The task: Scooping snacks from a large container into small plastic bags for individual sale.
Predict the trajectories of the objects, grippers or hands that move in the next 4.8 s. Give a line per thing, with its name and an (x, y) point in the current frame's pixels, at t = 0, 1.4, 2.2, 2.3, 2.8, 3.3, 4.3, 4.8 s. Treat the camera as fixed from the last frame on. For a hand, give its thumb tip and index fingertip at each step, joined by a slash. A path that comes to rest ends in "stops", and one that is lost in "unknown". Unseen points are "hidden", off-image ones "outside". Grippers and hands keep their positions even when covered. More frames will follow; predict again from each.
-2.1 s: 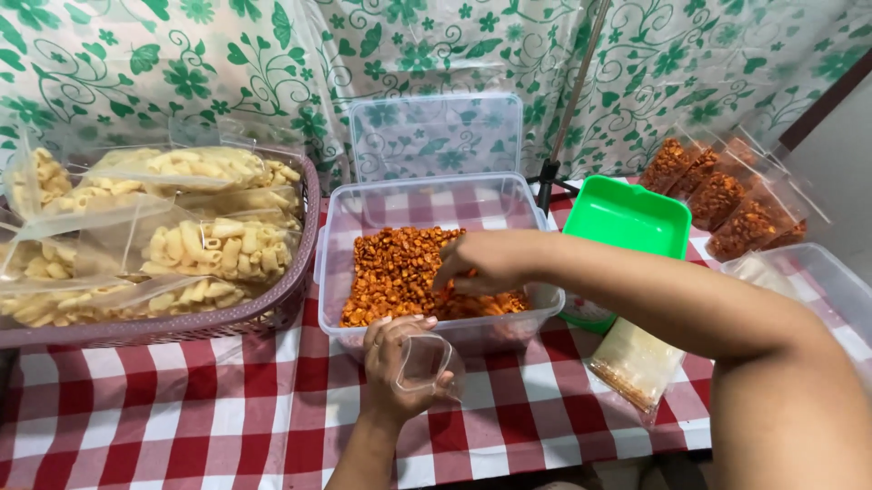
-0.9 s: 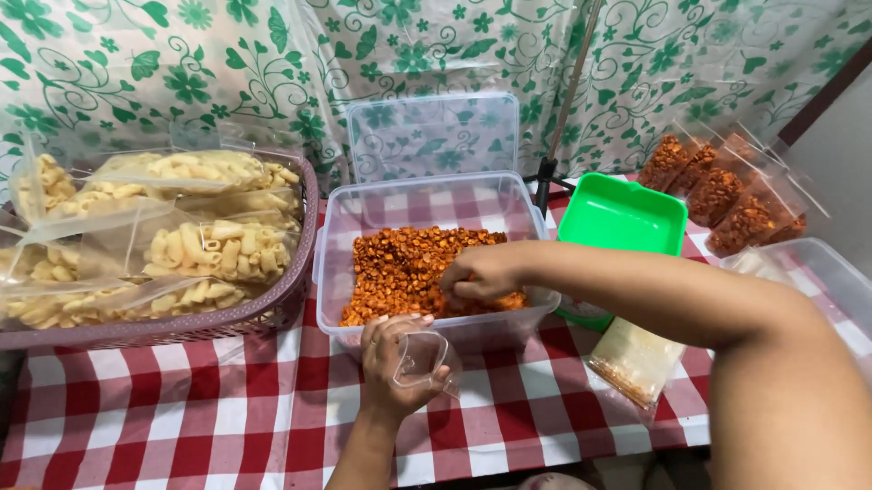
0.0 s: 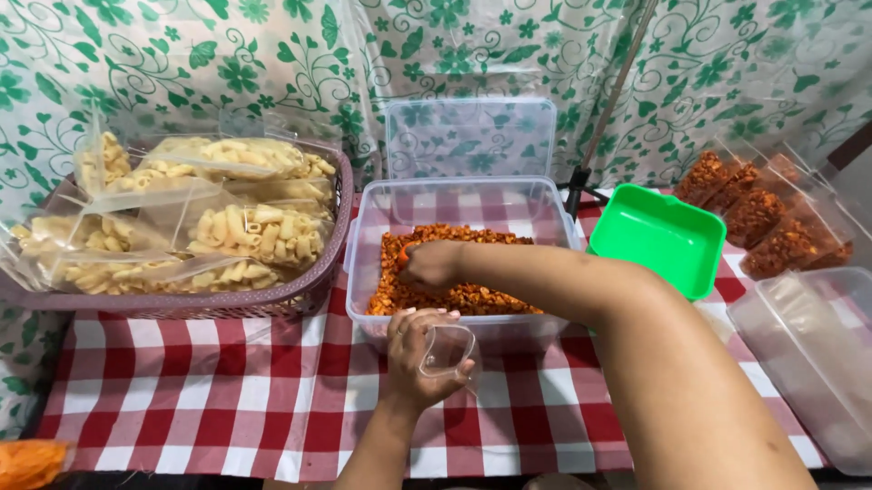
orange plastic ladle: (403, 256) hidden (448, 281) (448, 283) (416, 219) (382, 259) (488, 241) (406, 261)
right hand: (416, 283)/(425, 284) (368, 241)/(391, 255) (434, 295)/(453, 303) (455, 289)/(477, 298) (403, 206)/(412, 222) (369, 255)/(384, 273) (484, 247)/(510, 242) (405, 251)/(397, 249)

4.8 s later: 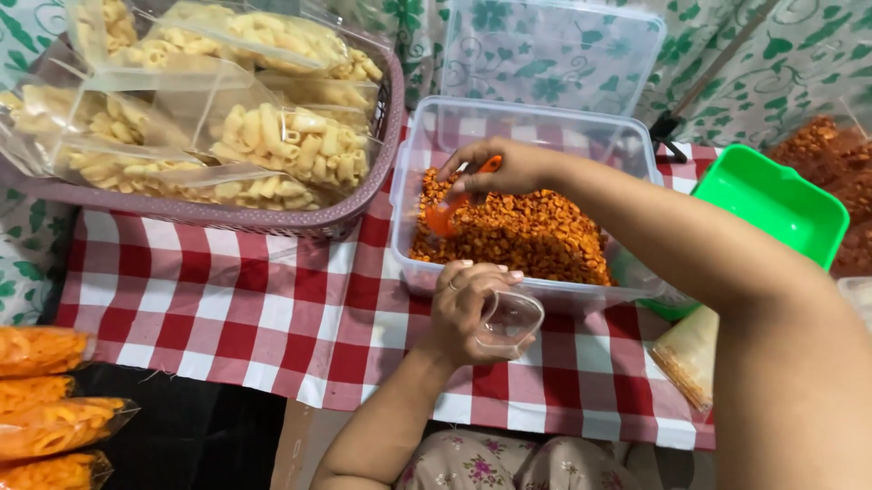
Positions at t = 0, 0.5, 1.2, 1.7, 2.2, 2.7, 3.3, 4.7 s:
orange plastic ladle: (456, 199) (441, 182) (573, 167) (510, 166) (427, 159) (425, 184) (472, 231) (713, 101)
small clear plastic bag: (507, 323) (508, 322) (505, 324) (503, 324) (510, 330) (504, 334) (499, 333) (581, 237)
left hand: (542, 329)/(510, 291) (532, 331)/(505, 284) (540, 329)/(509, 291) (540, 330)/(506, 290) (539, 334)/(511, 293) (535, 339)/(507, 297) (535, 347)/(507, 295) (657, 221)/(609, 174)
right hand: (458, 187)/(448, 183) (445, 176)/(435, 178) (569, 173)/(557, 150) (504, 171)/(504, 172) (440, 167)/(440, 157) (429, 190)/(428, 179) (460, 251)/(476, 241) outside/(785, 34)

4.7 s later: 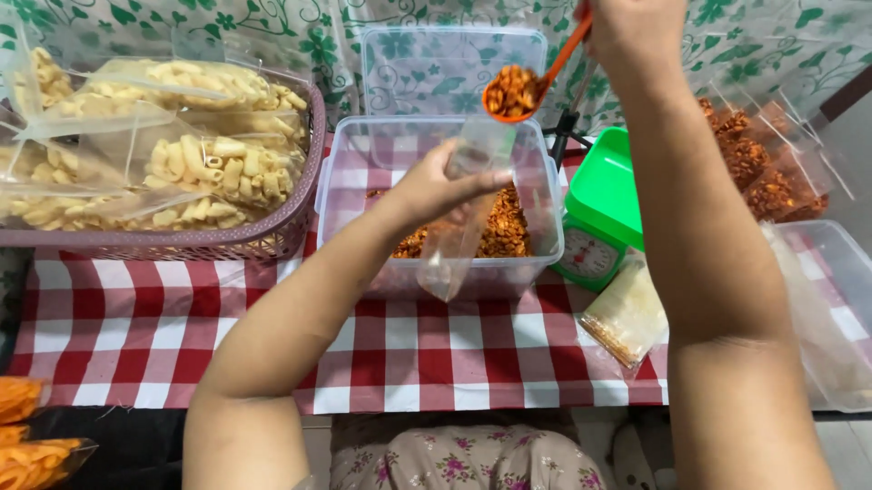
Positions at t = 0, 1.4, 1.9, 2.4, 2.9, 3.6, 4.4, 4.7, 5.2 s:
orange plastic ladle: (544, 82) (476, 192) (473, 206) (477, 213) (496, 209) (501, 215) (496, 221) (518, 206) (473, 167)
small clear plastic bag: (463, 207) (437, 177) (420, 153) (378, 190) (413, 200) (419, 207) (430, 207) stops
left hand: (505, 177)/(485, 154) (475, 151)/(444, 123) (451, 116)/(417, 94) (422, 196)/(360, 151) (443, 223)/(394, 165) (447, 230)/(403, 162) (445, 238)/(415, 172) (448, 230)/(408, 170) (445, 226)/(405, 177)
right hand: outside/(577, 23) (475, 203)/(468, 199) (470, 218)/(468, 217) (474, 219)/(472, 209) (495, 199)/(497, 194) (499, 196)/(503, 193) (498, 203)/(495, 198) (532, 174)/(541, 167) (474, 157)/(480, 158)

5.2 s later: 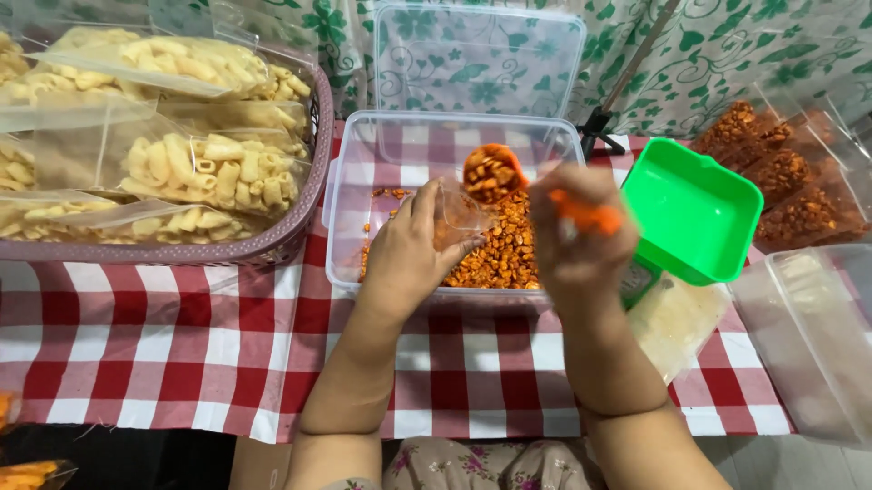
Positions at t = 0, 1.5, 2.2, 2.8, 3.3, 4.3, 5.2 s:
orange plastic ladle: (534, 191) (541, 226) (580, 214) (561, 204) (503, 220) (525, 247) (582, 195)
small clear plastic bag: (461, 218) (453, 213) (459, 218) (480, 218) (457, 211) (459, 214) (470, 220)
left hand: (479, 240)/(436, 180) (479, 239)/(432, 175) (484, 243)/(445, 176) (488, 258)/(458, 178) (477, 241)/(431, 172) (482, 246)/(433, 177) (484, 255)/(445, 186)
right hand: (537, 178)/(545, 180) (530, 218)/(527, 248) (611, 184)/(597, 190) (565, 227)/(567, 222) (495, 271)/(472, 265) (537, 216)/(531, 257) (613, 204)/(609, 202)

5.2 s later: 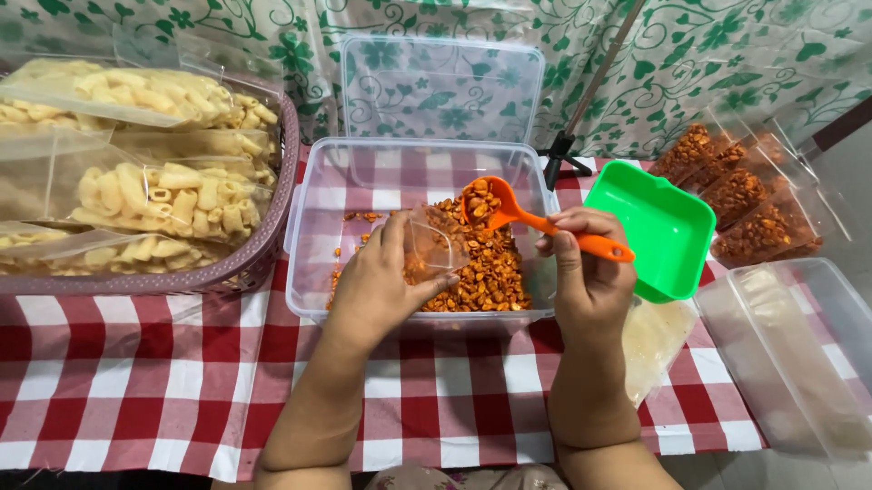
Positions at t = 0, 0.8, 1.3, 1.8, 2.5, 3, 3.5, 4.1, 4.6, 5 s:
orange plastic ladle: (534, 222) (496, 225) (468, 269) (495, 263) (514, 236) (493, 219) (464, 248) (488, 260) (540, 231) (471, 238)
left hand: (448, 281)/(407, 214) (438, 265)/(392, 209) (442, 266)/(393, 210) (443, 265)/(393, 211) (442, 281)/(408, 216) (439, 270)/(396, 209) (439, 270)/(392, 199) (441, 264)/(397, 208) (441, 275)/(411, 210) (436, 262)/(397, 203)
right hand: (563, 231)/(560, 228) (497, 244)/(481, 236) (471, 284)/(465, 284) (513, 228)/(501, 244) (544, 252)/(550, 238) (489, 271)/(467, 269) (468, 273)/(456, 258) (487, 240)/(481, 261) (589, 215)/(573, 222) (475, 271)/(467, 262)

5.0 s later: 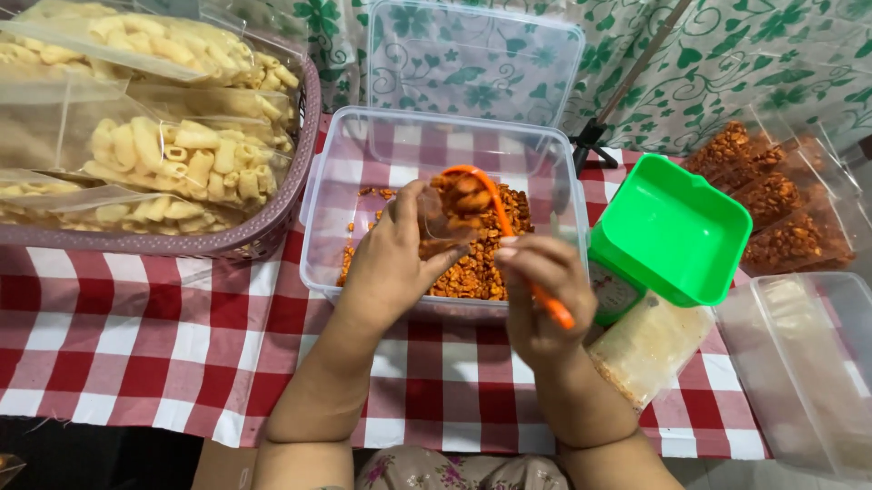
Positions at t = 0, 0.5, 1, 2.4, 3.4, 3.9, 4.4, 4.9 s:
orange plastic ladle: (505, 229) (538, 199) (468, 271) (495, 231) (484, 260) (495, 271) (497, 270) (495, 277)
small clear plastic bag: (446, 222) (440, 222) (410, 205) (445, 223) (418, 209) (415, 204) (412, 204) (399, 205)
left hand: (459, 250)/(423, 185) (458, 246)/(410, 184) (457, 229)/(385, 167) (458, 253)/(422, 171) (455, 237)/(401, 162) (453, 235)/(399, 159) (452, 234)/(396, 155) (452, 238)/(381, 157)
right hand: (507, 264)/(498, 255) (528, 224)/(514, 212) (478, 280)/(464, 274) (499, 280)/(486, 274) (476, 273)/(482, 272) (501, 275)/(513, 282) (519, 283)/(518, 283) (510, 302)/(511, 253)

